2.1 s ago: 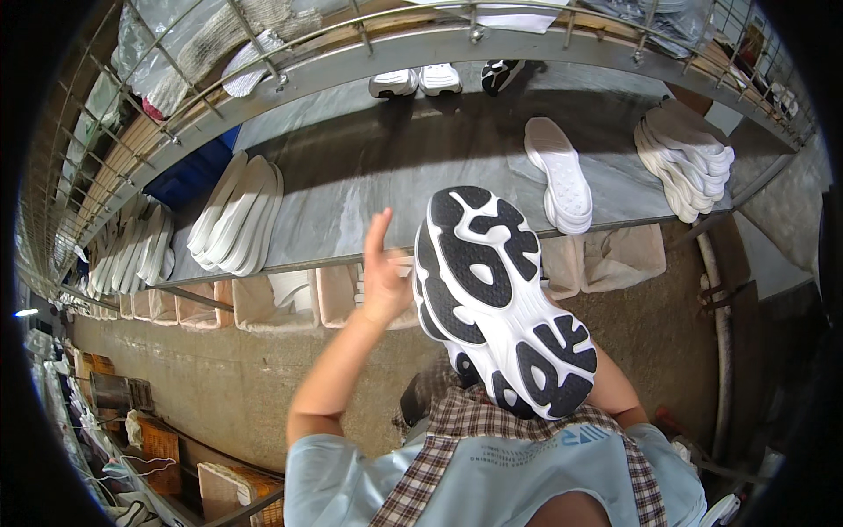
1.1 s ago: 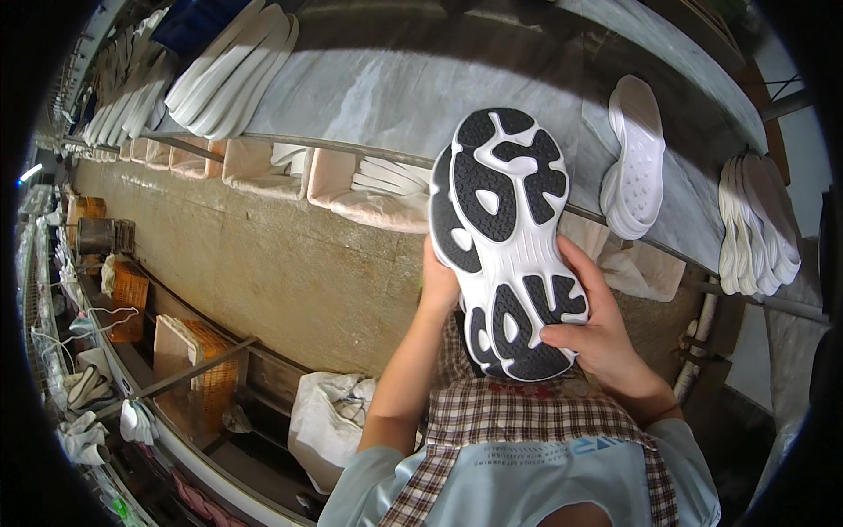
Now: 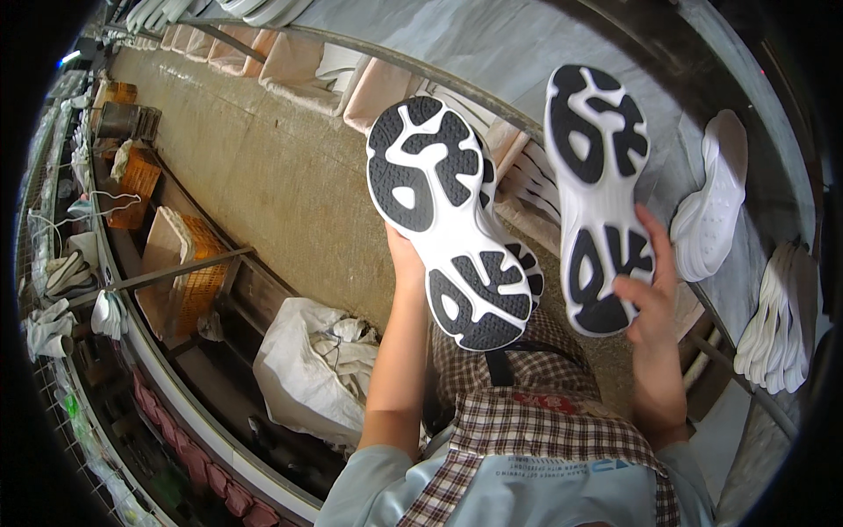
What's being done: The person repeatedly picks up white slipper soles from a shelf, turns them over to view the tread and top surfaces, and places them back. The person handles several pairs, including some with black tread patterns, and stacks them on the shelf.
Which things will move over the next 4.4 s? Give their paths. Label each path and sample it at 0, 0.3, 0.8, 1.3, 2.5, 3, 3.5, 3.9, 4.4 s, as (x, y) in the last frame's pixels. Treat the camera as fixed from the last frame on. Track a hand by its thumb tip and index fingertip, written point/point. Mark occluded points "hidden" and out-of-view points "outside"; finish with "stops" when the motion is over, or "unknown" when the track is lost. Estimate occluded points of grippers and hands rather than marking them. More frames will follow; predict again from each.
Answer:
white sole with black tread: (599, 198) (619, 110) (608, 151) stops
white sole with black tread: (450, 221) (450, 211) (526, 173) (632, 117) hidden hidden (643, 119) stops
white sole with black tread: hidden hidden (456, 208) (464, 199) (645, 89) (638, 92) (495, 60) (492, 62) (493, 28)
stack of white soles with black tread: (490, 237) (487, 223) (447, 231) (445, 225) (454, 175) (446, 178) (403, 188) (417, 191) (428, 172)
left hand: (430, 208)/(410, 191) (435, 200)/(408, 181) (430, 219)/(416, 173) (422, 222)/(411, 172) (417, 200)/(405, 161) (409, 210)/(399, 162) (367, 219)/(363, 178) (384, 216)/(381, 179) (400, 189)/(386, 162)
right hand: (618, 279)/(638, 203) (639, 163)/(657, 125) (565, 303)/(591, 210) (625, 220)/(672, 158) (616, 211)/(656, 140) (630, 221)/(654, 128) (507, 164)/(514, 103) (493, 222)/(504, 171) (524, 119)/(513, 80)

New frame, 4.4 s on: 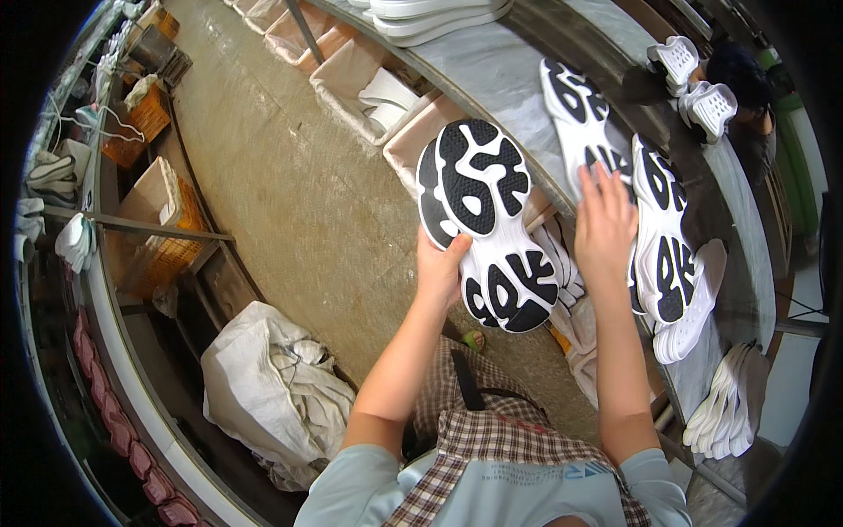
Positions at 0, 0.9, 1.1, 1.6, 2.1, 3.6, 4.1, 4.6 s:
white sole with black tread: (586, 132) (578, 112) stops
stack of white soles with black tread: (491, 227) (679, 297) (718, 353) (746, 366) (747, 336) (752, 240) (735, 343) (726, 383)
white sole with black tread: hidden (585, 235) (692, 306) (744, 342) (744, 313) (733, 219) (730, 313) (706, 323)
left hand: (470, 234)/(450, 204) (568, 179)/(575, 147) (722, 283)/(713, 250) (751, 353)/(758, 348) (748, 325)/(742, 315) (703, 236)/(710, 214) (699, 360)/(700, 318) (679, 347)/(685, 323)
right hand: (580, 208)/(582, 176) (673, 343)/(667, 294) (700, 388)/(700, 344) (735, 373)/(738, 348) (740, 348)/(745, 321) (757, 260)/(752, 248) (718, 385)/(736, 353) (697, 428)/(724, 392)

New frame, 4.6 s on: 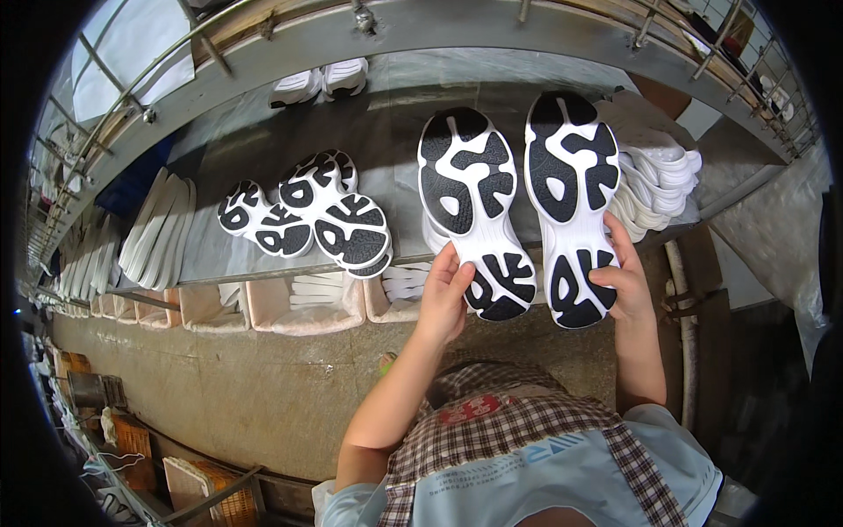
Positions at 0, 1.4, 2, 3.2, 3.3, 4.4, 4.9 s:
white sole with black tread: (358, 253) (358, 253) (358, 253) (360, 327) (366, 378) (408, 450) hidden
white sole with black tread: (335, 213) (335, 213) (335, 213) (343, 354) (362, 359) (399, 469) hidden
white sole with black tread: (263, 220) (263, 220) (271, 226) (319, 386) (320, 406) (401, 486) (464, 351)
stack of white soles with black tread: (573, 208) (558, 188) (562, 184) (558, 191) stops
white sole with black tread: (477, 215) (522, 199) stops
left hand: (472, 263)/(470, 234) (542, 210)/(519, 205) (275, 250)/(249, 257) (323, 419)/(280, 395) (325, 441)/(283, 419) (371, 467)/(378, 448) (449, 359)/(448, 352)
right hand: (591, 276)/(592, 210) (582, 193)/(566, 187) (584, 168)/(578, 162) (400, 389)/(379, 305) (424, 389)/(385, 324) (414, 446)/(420, 456) (455, 350)/(448, 316)

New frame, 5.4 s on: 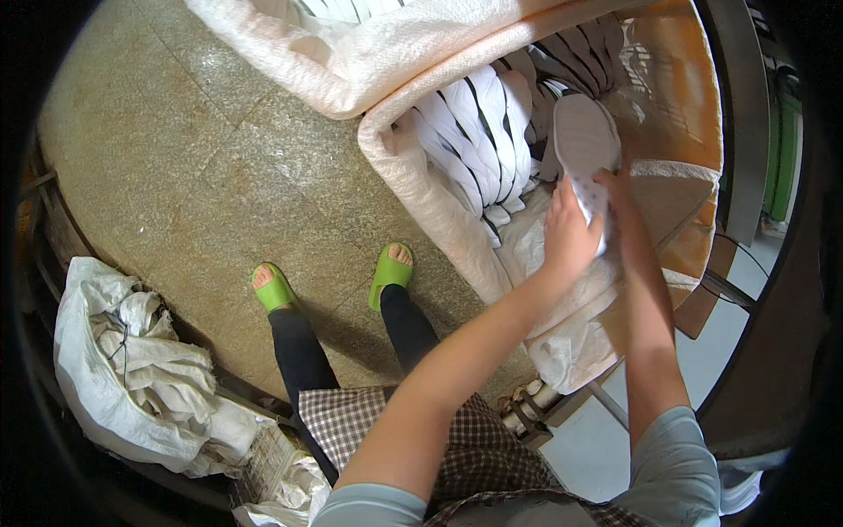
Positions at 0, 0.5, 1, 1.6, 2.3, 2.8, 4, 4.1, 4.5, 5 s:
white sole with black tread: (586, 165) (577, 126) (577, 126) (577, 126) hidden hidden hidden hidden hidden hidden
stack of white soles with black tread: (780, 426) (780, 426) (780, 426) (780, 426) (780, 426) (783, 402) hidden hidden hidden hidden
stack of white perforated soles: (487, 138) (487, 138) (511, 144) (526, 146) hidden hidden hidden hidden hidden hidden
left hand: (599, 211)/(565, 177) (509, 355)/(498, 318) (409, 377)/(393, 346) (298, 417)/(274, 383) unknown
right hand: (594, 166)/(621, 145) (494, 184)/(508, 151) (452, 167)/(472, 144) (556, 219)/(579, 169) unknown

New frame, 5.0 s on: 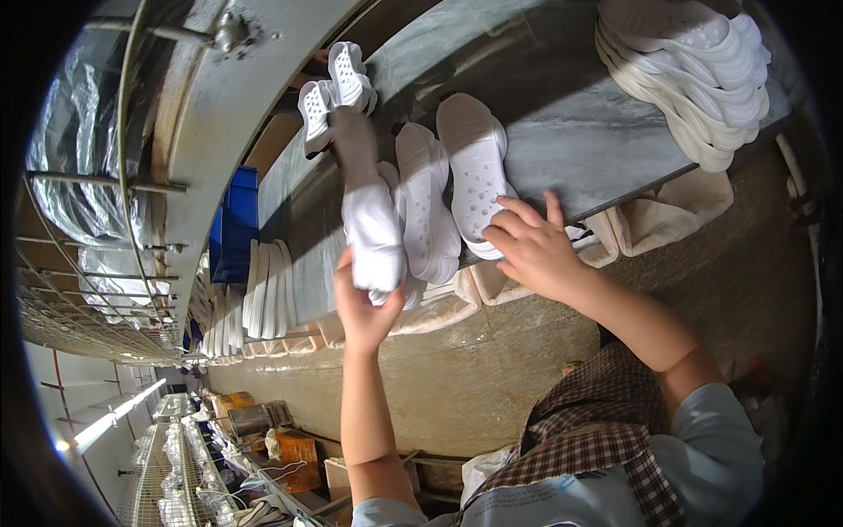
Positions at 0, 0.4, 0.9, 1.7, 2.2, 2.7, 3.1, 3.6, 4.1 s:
white sole with black tread: (366, 204) (416, 198) (426, 192) (429, 222) stops
white perforated sole with black tread: (477, 174) (498, 172) (532, 167) (486, 398) (433, 499) (309, 402) (282, 350) (381, 459) (418, 461)
left hand: (399, 283)/(361, 252) (409, 285)/(396, 255) (420, 276)/(409, 233) (364, 426)/(375, 377) (373, 516)/(387, 518) (413, 506)/(415, 506) (388, 483)/(389, 482) (366, 486)/(371, 484) (437, 486)/(424, 481)
right hand: (505, 251)/(497, 237) (543, 243)/(534, 225) (576, 256)/(590, 222) (596, 426)/(552, 384) (470, 477)/(477, 466) (335, 413)/(340, 407) (303, 364)/(306, 377) (381, 436)/(374, 426) (451, 472)/(437, 452)

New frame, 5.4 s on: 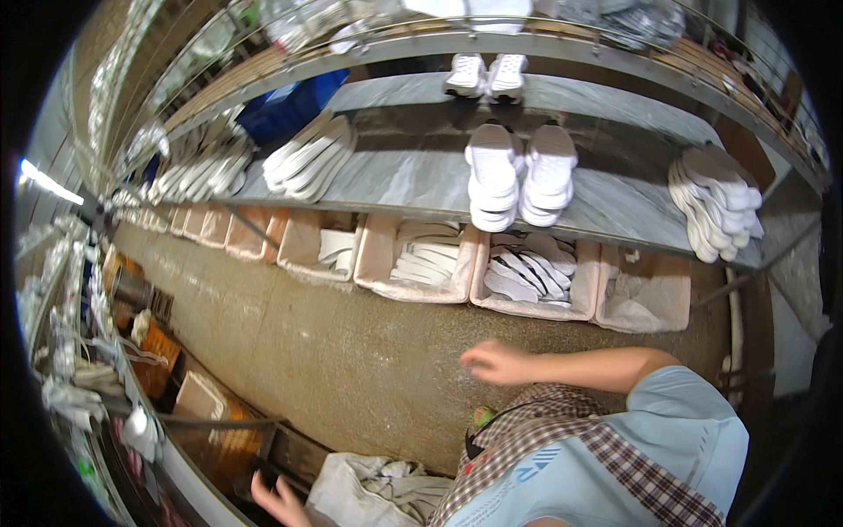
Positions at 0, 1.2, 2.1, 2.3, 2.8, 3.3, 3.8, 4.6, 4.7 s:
pair of white soles, tread to tread: (506, 78) hidden (516, 80) (513, 87) (432, 370) (456, 401) (396, 375) (413, 358) (415, 351)
left hand: (277, 479)/(256, 472) (452, 183)/(431, 176) (438, 391)/(434, 391) (431, 345)/(422, 340) (409, 371)/(428, 358) (457, 382)/(477, 375) (400, 378)/(391, 354) (402, 361)/(405, 340) (389, 362)/(392, 346)
right hand: (474, 372)/(464, 361) (546, 149)/(557, 137) (535, 88)/(532, 88) (565, 104)/(552, 109) (484, 391)/(465, 362) (453, 386)/(452, 379) (440, 422)/(418, 361) (450, 341)/(428, 338) (444, 345)/(434, 343)

